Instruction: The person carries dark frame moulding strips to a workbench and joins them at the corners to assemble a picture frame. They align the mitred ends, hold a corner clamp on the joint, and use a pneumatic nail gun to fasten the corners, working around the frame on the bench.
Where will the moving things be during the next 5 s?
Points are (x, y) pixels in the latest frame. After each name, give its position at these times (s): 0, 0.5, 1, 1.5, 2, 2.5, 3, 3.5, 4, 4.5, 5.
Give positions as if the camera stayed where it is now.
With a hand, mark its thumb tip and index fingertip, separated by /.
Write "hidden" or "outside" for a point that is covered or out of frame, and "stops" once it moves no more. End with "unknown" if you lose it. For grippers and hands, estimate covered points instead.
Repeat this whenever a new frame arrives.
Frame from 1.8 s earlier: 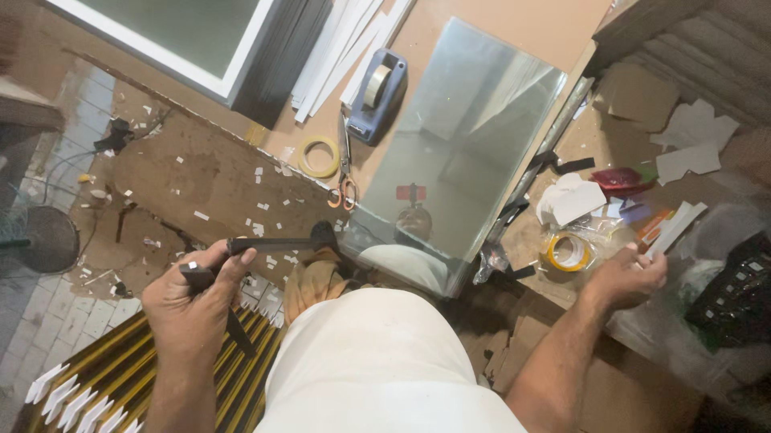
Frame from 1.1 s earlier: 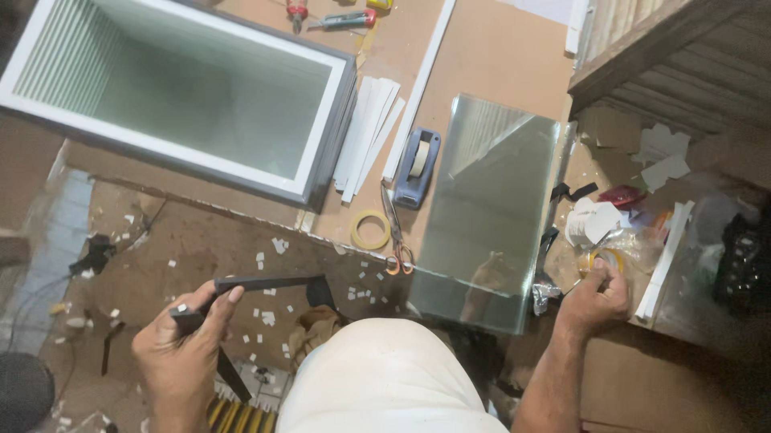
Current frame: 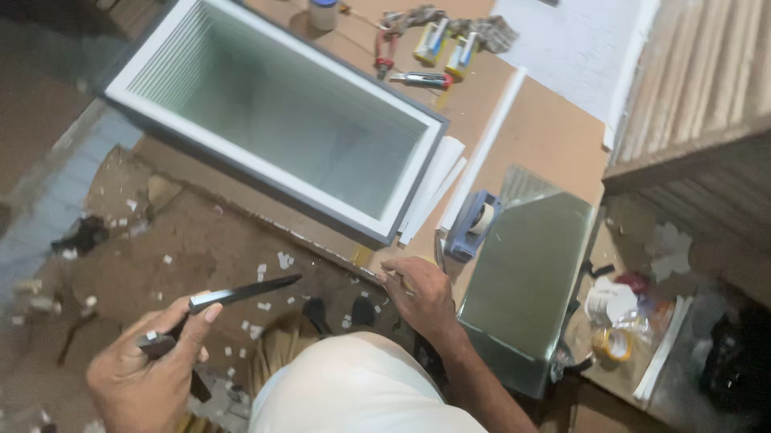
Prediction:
long dark moulding strip: (193, 380) outside outside outside outside outside outside outside outside outside outside
short dark moulding strip: (245, 291) (89, 310) outside outside outside outside outside outside outside outside outside
left hand: (206, 313)/(193, 303) (37, 334)/(20, 322) outside outside outside outside outside outside outside outside outside
right hand: (381, 273)/(384, 262) (120, 312)/(79, 277) outside outside outside outside outside outside outside outside outside

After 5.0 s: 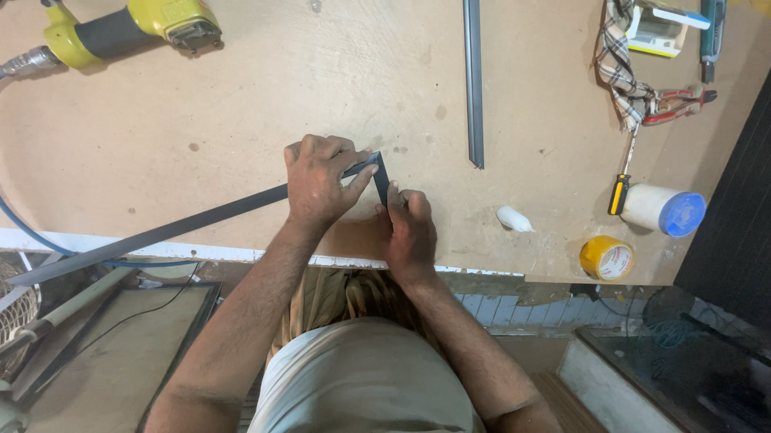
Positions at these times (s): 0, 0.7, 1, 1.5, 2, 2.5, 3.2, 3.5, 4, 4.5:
long dark moulding strip: (196, 220) (181, 228) (179, 229) (194, 242) (158, 209) (174, 191) (183, 196) (186, 197) stops
short dark moulding strip: (387, 204) (391, 232) (389, 235) (382, 227) (473, 165) (411, 137) (404, 133) stops
left hand: (382, 164)/(369, 151) (378, 168)/(370, 149) (374, 172)/(367, 149) (343, 179)/(334, 170) (352, 216)/(366, 191) (365, 221)/(371, 199) (377, 220)/(374, 206) (380, 220)/(377, 206) stops
right hand: (380, 207)/(391, 177) (388, 186)/(383, 169) (382, 182)/(385, 167) (382, 194)/(384, 185) (471, 222)/(490, 223) (422, 202)/(426, 189) (392, 197)/(398, 186) stops

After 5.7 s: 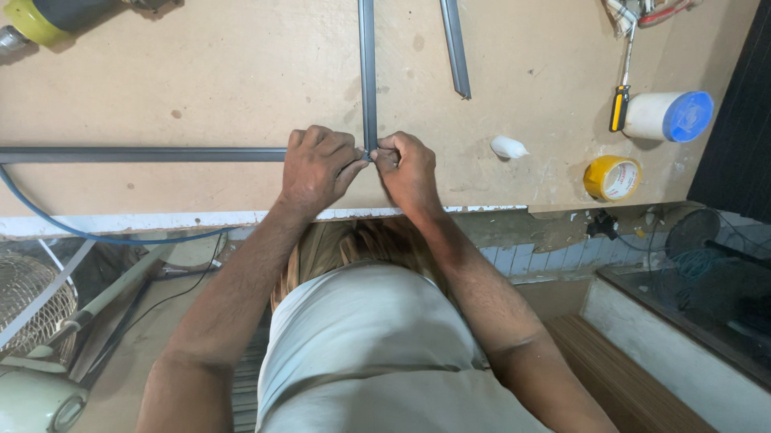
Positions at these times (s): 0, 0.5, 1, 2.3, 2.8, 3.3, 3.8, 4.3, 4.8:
long dark moulding strip: (163, 154) (163, 154) (168, 152) (144, 158) (138, 153) (134, 147) (124, 141) (159, 151) (170, 154)
short dark moulding strip: (367, 66) (366, 60) (370, 61) (352, 45) (354, 30) (352, 31) (349, 41) (361, 55) (362, 64)
metal staple gun with yellow trim: hidden hidden hidden outside outside outside outside (422, 196) (392, 181)
left hand: (369, 163)/(362, 153) (374, 169)/(380, 128) (381, 164)/(382, 128) (360, 165)/(364, 126) (356, 147)/(360, 120) (355, 143)/(361, 111) (358, 144)/(368, 113) (362, 160)/(368, 123) (364, 170)/(372, 126)
right hand: (370, 147)/(377, 141) (372, 149)/(374, 144) (377, 157)/(373, 146) outside outside outside outside (399, 202)/(424, 204) (371, 185)/(401, 198)

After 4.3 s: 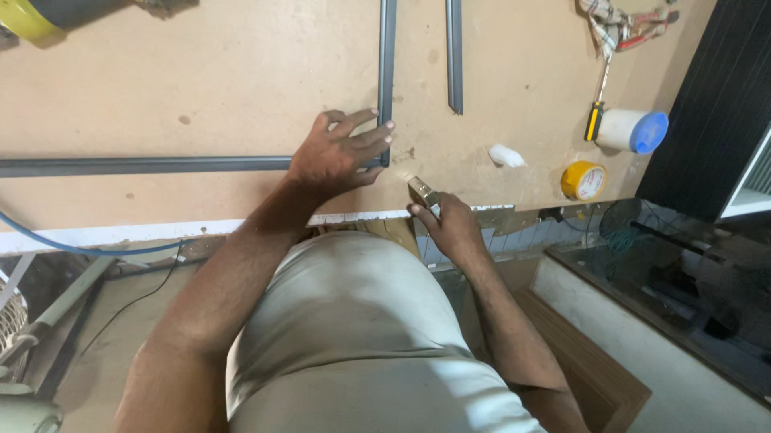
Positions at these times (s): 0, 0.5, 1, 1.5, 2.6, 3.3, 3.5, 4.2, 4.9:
long dark moulding strip: (175, 164) (187, 166) (186, 167) (185, 168) (188, 169) (164, 183) (163, 184) (186, 179) (208, 176)
metal staple gun with yellow trim: (429, 201) (404, 188) (401, 184) (424, 187) (398, 182) (440, 164) (448, 171) (458, 174) (458, 174)
left hand: (380, 170)/(390, 136) (382, 180)/(393, 139) (382, 179)/(395, 139) (383, 178)/(396, 141) (383, 178)/(397, 139) (341, 183)/(337, 165) (342, 187)/(336, 171) (349, 178)/(341, 165) (361, 175)/(358, 162)
right hand: (411, 208)/(430, 208) (387, 193)/(412, 204) (384, 187)/(405, 197) (405, 193)/(427, 202) (377, 183)/(402, 192) (416, 184)/(449, 174) (416, 186)/(443, 169) (392, 187)/(407, 164) (397, 169)/(397, 156)

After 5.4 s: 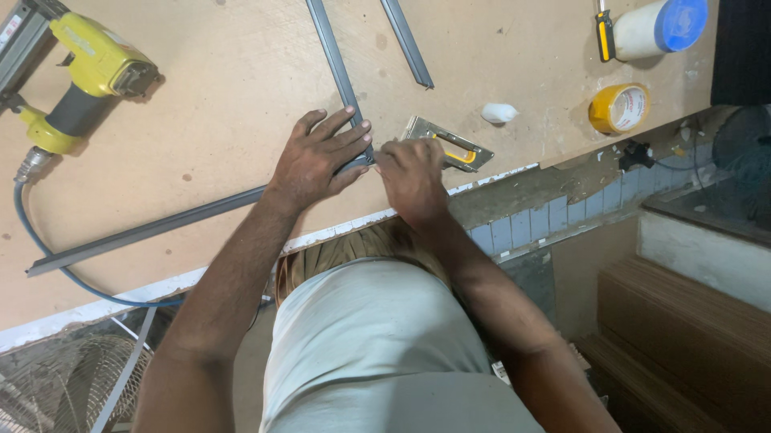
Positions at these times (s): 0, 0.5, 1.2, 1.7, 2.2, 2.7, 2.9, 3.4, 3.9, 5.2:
long dark moulding strip: (199, 214) (190, 215) (196, 213) (192, 214) (194, 213) (193, 213) (191, 214) (174, 223) (173, 235) (271, 272)
short dark moulding strip: (341, 75) (339, 75) (336, 73) (333, 69) (335, 74) (334, 72) (332, 73) (325, 69) (331, 77) (289, 83)
metal staple gun with yellow trim: (448, 147) (421, 175) (387, 173) (388, 175) (392, 172) (378, 173) (377, 173) (403, 174) (430, 172) (457, 162)
left hand: (372, 171)/(373, 136) (368, 170)/(367, 139) (368, 167)/(365, 138) (368, 169)/(367, 139) (367, 171)/(365, 140) (367, 170)/(365, 139) (365, 169)/(365, 137) (361, 184)/(362, 134) (318, 200)/(304, 185) (359, 188)/(339, 156)
right hand: (381, 165)/(380, 147) (420, 191)/(434, 178) (379, 183)/(405, 184) (378, 178)/(406, 182) (384, 183)/(415, 182) (376, 183)/(406, 186) (375, 181)/(404, 184) (399, 174)/(430, 172) (410, 173)/(440, 148) (478, 118)/(508, 85)

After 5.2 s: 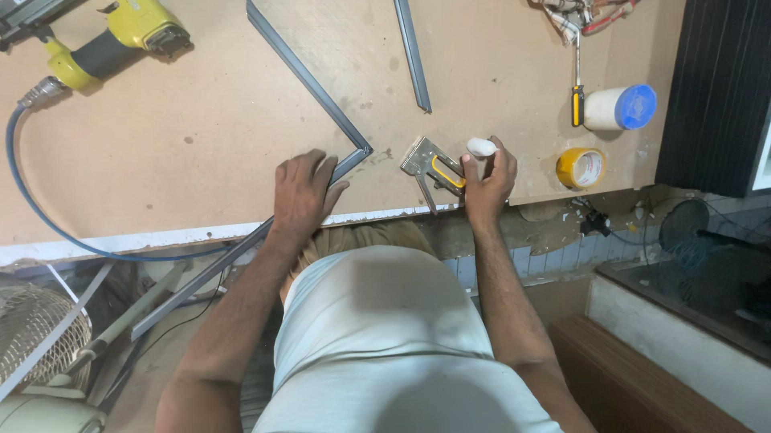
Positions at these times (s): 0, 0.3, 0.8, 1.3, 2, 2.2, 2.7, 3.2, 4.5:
long dark moulding strip: (249, 242) (250, 239) (254, 235) (250, 235) (251, 235) (251, 236) (255, 239) (249, 236) (55, 101)
short dark moulding strip: (307, 77) (305, 75) (309, 80) (310, 82) (310, 81) (309, 80) (308, 77) (312, 78) (477, 48)
metal staple gun with yellow trim: (434, 168) (434, 168) (434, 168) (434, 168) (434, 168) (434, 168) (434, 168) (486, 163) hidden
small white glue bottle: (482, 147) (478, 145) (414, 148) (392, 154) (395, 155) (400, 155) (519, 127) (526, 138) (526, 138)
left hand: (348, 184)/(337, 150) (371, 159)/(368, 125) (376, 153)/(370, 133) (375, 154)/(369, 132) (377, 153)/(369, 131) (375, 154)/(369, 130) (313, 210)/(300, 196) (304, 210)/(292, 194) (297, 178)/(339, 153)
right hand: (464, 145)/(493, 122) (465, 143)/(478, 129) (417, 160)/(420, 142) (391, 165)/(390, 148) (394, 166)/(394, 148) (398, 164)/(400, 144) (509, 123)/(523, 109) (457, 171)/(490, 142) (446, 162)/(427, 155)

